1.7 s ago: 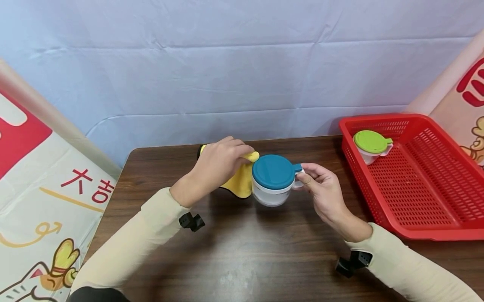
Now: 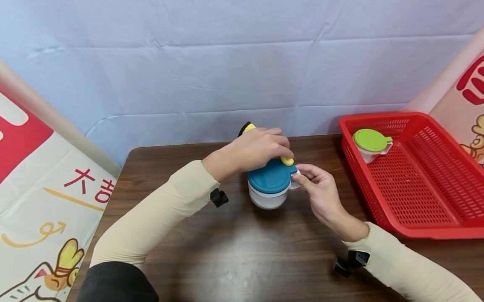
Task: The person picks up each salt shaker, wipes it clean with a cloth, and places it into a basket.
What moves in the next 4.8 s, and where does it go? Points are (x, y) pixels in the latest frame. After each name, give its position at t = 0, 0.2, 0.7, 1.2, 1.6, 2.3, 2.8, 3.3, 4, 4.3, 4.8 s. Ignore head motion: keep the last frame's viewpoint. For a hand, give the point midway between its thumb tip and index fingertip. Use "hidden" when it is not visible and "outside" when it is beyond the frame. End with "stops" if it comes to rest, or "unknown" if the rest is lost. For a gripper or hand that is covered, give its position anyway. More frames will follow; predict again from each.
white salt shaker with blue lid: (269, 184) (269, 183) (271, 182) (272, 180) (273, 178) (274, 176) stops
yellow cloth with black trim: (249, 131) (247, 131) (247, 159) (229, 166) (218, 180) (230, 192) (231, 192) (232, 190) (231, 184) (233, 180) (236, 172)
left hand: (293, 160) (289, 159) (269, 144) (245, 147) (236, 160) (251, 175) (253, 172) (253, 168) (252, 162) (254, 157) (260, 151)
right hand: (297, 170) (298, 170) (299, 169) (301, 169) (302, 167) (303, 165) stops

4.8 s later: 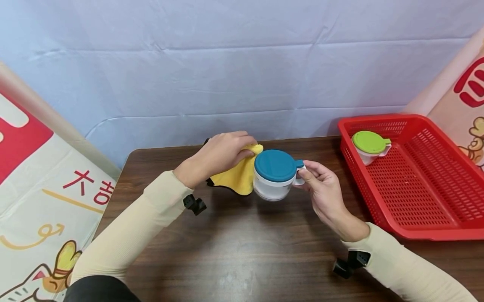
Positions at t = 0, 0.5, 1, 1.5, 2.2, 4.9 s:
yellow cloth with black trim: (236, 174) (243, 164) (245, 163) (242, 166) (226, 170) (244, 161)
left hand: (260, 152) (273, 148) (283, 149) (277, 149) (248, 152) (277, 148)

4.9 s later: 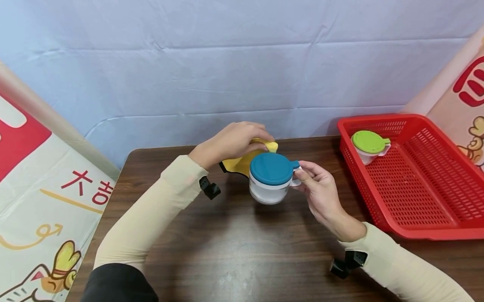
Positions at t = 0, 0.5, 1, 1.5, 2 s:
yellow cloth with black trim: (243, 161) (249, 159) (262, 146) (250, 149) hidden
left hand: (276, 148) (294, 147) (284, 130) (274, 123) unknown

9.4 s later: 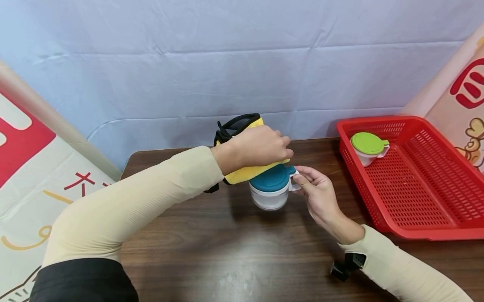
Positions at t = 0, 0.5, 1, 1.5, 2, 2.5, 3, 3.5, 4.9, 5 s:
white salt shaker with blue lid: (270, 185) (270, 185) (273, 183) (275, 181) (276, 181) (278, 189) (277, 197) (274, 193) (271, 187) (272, 186)
yellow cloth with black trim: (247, 170) (241, 160) (225, 163) (214, 176) (209, 194) (235, 196) (255, 188) (256, 181) (238, 157) (230, 159)
left hand: (286, 158) (277, 148) (262, 148) (249, 164) (249, 183) (278, 187) (302, 179) (297, 168) (272, 147) (266, 148)

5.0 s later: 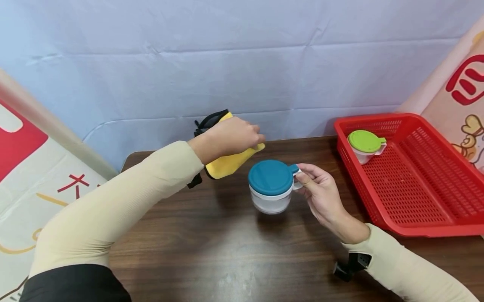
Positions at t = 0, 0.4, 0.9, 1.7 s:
white salt shaker with blue lid: (271, 186) (279, 180) (304, 155) hidden
yellow cloth with black trim: (228, 159) (207, 183) (202, 212) hidden
left hand: (263, 148) (240, 171) (231, 196) unknown
right hand: (302, 169) (311, 163) (339, 137) unknown

